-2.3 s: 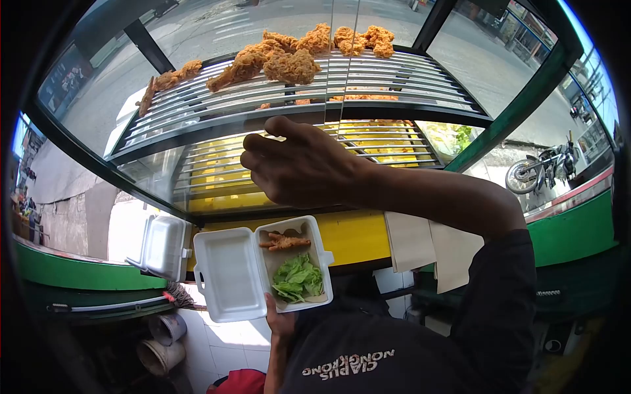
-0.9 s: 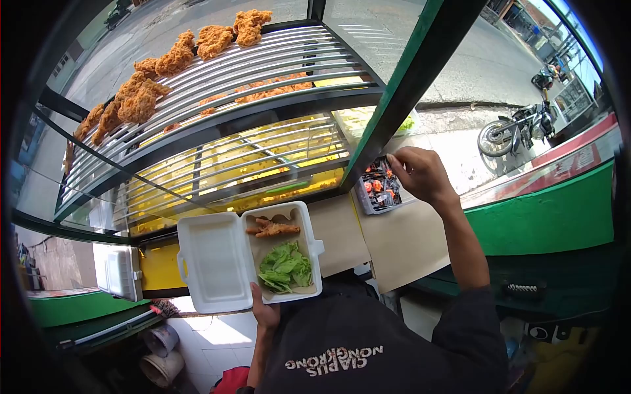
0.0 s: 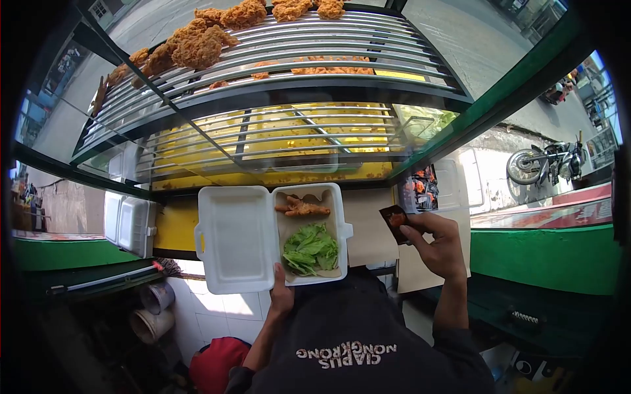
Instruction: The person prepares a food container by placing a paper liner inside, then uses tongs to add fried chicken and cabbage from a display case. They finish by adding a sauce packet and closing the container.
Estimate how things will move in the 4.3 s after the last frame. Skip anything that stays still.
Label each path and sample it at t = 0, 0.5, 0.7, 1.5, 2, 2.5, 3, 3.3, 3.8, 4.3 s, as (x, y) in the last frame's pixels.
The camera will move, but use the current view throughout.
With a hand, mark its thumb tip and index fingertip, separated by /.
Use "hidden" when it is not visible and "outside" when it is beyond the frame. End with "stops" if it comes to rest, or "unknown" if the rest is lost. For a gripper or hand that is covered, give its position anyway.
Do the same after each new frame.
white foam clamshell container with chicken and lettuce: (273, 237) (278, 235) (271, 237) (292, 236) (302, 235) (317, 240) (300, 259) (234, 290) (165, 307) (104, 252)
black and orange sauce packet: (396, 223) (301, 234) (304, 232) hidden hidden hidden hidden hidden hidden hidden
left hand: (286, 275)/(279, 259) (269, 262)/(287, 253) (271, 265)/(284, 257) (267, 241)/(258, 220) (300, 248)/(268, 219) (314, 255)/(288, 223) (284, 282)/(264, 268) (213, 312)/(210, 301) (145, 331)/(151, 316) (88, 278)/(96, 265)
right hand: (404, 229)/(403, 219) (321, 242)/(315, 234) (338, 227)/(336, 217) (336, 222)/(325, 225) (332, 229)/(331, 227) (339, 225)/(350, 204) (303, 240)/(320, 222) (225, 276)/(241, 256) (150, 297)/(153, 267) (95, 246)/(104, 223)

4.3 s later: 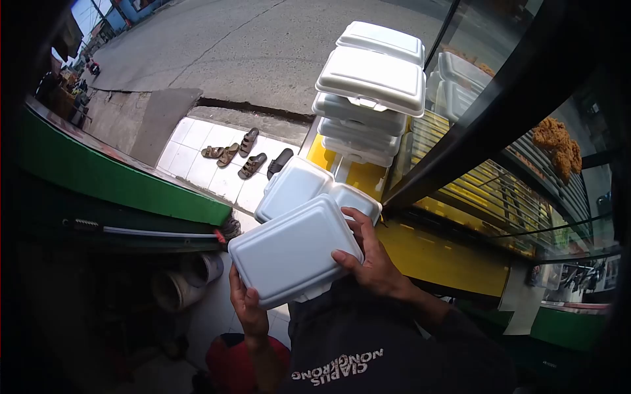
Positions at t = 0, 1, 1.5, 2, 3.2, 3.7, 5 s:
white foam clamshell container with chicken and lettuce: (295, 251) (392, 23) (390, 25) (390, 30) stops
white foam clamshell container: (314, 187) (314, 187) (314, 187) (314, 187) (323, 219) (323, 221) (316, 204)
left hand: (249, 290)/(240, 256) (354, 4)/outside (346, 6)/(344, 6) (289, 103)/(288, 82) (262, 223)/(270, 212) (262, 226)/(267, 210) (273, 222)/(273, 192)
right hand: (333, 252)/(341, 214) (423, 29)/(440, 35) (424, 37)/(436, 44) (340, 210)/(346, 190) (261, 242)/(265, 204) (262, 244)/(263, 215) (326, 238)/(341, 203)

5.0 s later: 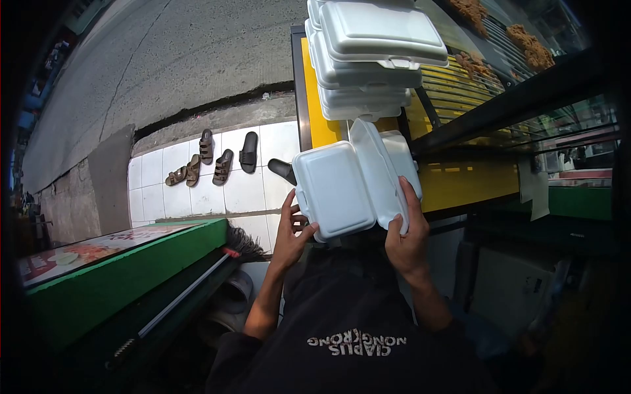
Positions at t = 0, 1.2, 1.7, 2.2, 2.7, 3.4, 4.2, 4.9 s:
white foam clamshell container: (355, 185) (456, 231) (449, 279) (478, 270) (498, 210) (490, 185) (484, 182) (484, 182)
sliding glass door: hidden hidden hidden (535, 115) (535, 115) (535, 115) (550, 114) (536, 100)
left hand: (317, 224)/(294, 193) (363, 212)/(357, 171) (451, 283)/(468, 266) (483, 253)/(479, 245) (498, 195)/(490, 196) (476, 179)/(470, 179) (512, 161)/(498, 143) unknown
right hand: (399, 218)/(405, 179) (495, 265)/(493, 256) (466, 291)/(470, 282) (502, 285)/(515, 278) (527, 219)/(529, 213) (542, 167)/(537, 161) (573, 151)/(572, 140) (559, 162)/(566, 142)

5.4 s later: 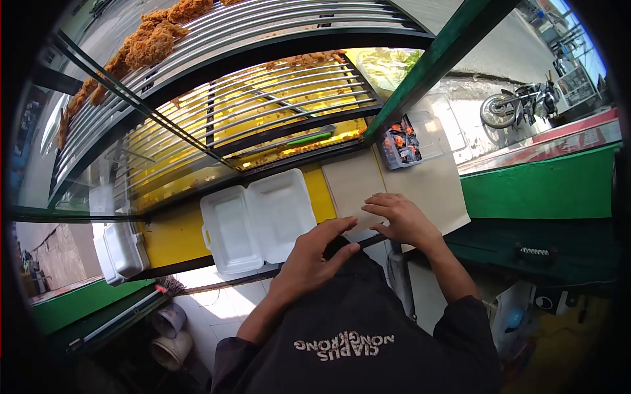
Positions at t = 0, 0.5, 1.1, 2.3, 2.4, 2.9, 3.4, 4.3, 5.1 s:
white foam clamshell container: (258, 221) (258, 221) (258, 221) (258, 221) (258, 221) (258, 231) (264, 230) (269, 229) (271, 231)
brown paper liner: (355, 187) (359, 186) (393, 201) (281, 218) (284, 217) (293, 216) (290, 210) (289, 209) (294, 218)
left hand: (354, 248)/(352, 217) (372, 235)/(368, 207) (383, 232)/(352, 180) (258, 221)/(254, 231) (257, 224)/(253, 233) (296, 226)/(276, 198) (305, 229)/(282, 204) (296, 229)/(273, 199) (291, 237)/(265, 202)
right hand: (375, 225)/(365, 207) (385, 221)/(377, 212) (417, 197)/(414, 188) (295, 200)/(302, 200) (297, 203)/(306, 203) (299, 198)/(311, 198) (297, 195)/(304, 189) (303, 221)/(287, 191) (320, 225)/(288, 198)

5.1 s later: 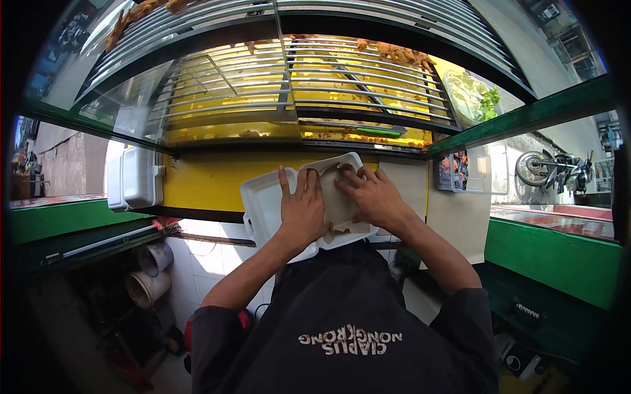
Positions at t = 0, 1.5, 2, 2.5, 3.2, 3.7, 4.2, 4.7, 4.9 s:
white foam clamshell container: (306, 207) (294, 208) (272, 208) (272, 210) (247, 220) (250, 214) (250, 210) (232, 219) (231, 224)
brown paper liner: (337, 203) (321, 203) (301, 202) (301, 203) (274, 211) (279, 204) (279, 202) (250, 209) (245, 211)
metal tongs with green handle: (363, 129) (363, 129) (363, 129) (363, 129) (356, 129) (360, 132) (408, 123) (372, 55) (375, 56)
left hand: (328, 221)/(315, 177) (306, 283)/(297, 265) (287, 235)/(281, 228) (284, 238)/(286, 234) (267, 245)/(266, 234) (268, 239)/(266, 226) (265, 235)/(264, 221) (241, 241)/(245, 231) (238, 243)/(241, 233)
right hand: (359, 218)/(339, 181) (342, 207)/(349, 194) (316, 222)/(324, 199) (317, 215)/(319, 212) (347, 132)/(375, 97) (372, 155)/(383, 138) (439, 172)/(435, 175) (358, 51)/(377, 67) (351, 43)/(363, 49)

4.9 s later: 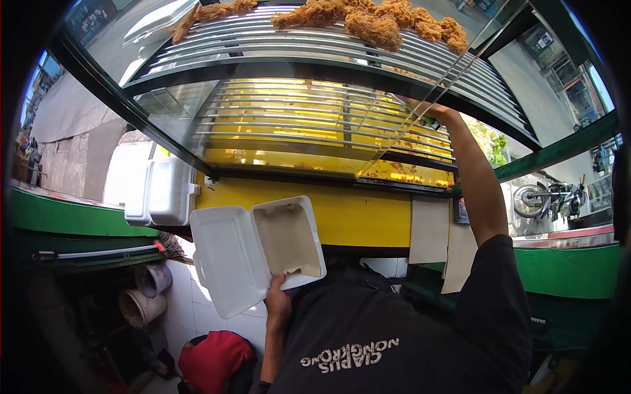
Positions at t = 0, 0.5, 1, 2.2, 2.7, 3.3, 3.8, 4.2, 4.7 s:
white foam clamshell container: (257, 253) (267, 243) (289, 236) (312, 232) (321, 233) (386, 231) (389, 238) (393, 244) (406, 240)
brown paper liner: (288, 240) (301, 235) (324, 235) (348, 252) (353, 250) (406, 245) (410, 251) (414, 256) (427, 255)
metal tongs with green handle: (414, 106) (420, 113) (449, 164) (411, 237) (451, 252) (522, 227) (534, 166) (518, 150) (527, 162)
fried chicken wing: hidden hidden (410, 127) (347, 222) (352, 222) (405, 220) (410, 227) (411, 232) (428, 229)
left hand: (280, 271)/(281, 261) (290, 267)/(288, 257) (306, 264)/(307, 256) (324, 267)/(331, 266) (334, 274)/(335, 266) (397, 265)/(397, 256) (400, 271)/(398, 261) (407, 276)/(401, 263) (413, 271)/(415, 267)
right hand: (399, 94)/(404, 99) (403, 96)/(410, 107) (472, 200)/(466, 209) (444, 253)/(442, 233) (476, 275)/(480, 259) (531, 253)/(536, 244) (547, 176)/(546, 159) (534, 157)/(527, 143) (540, 173)/(539, 161)

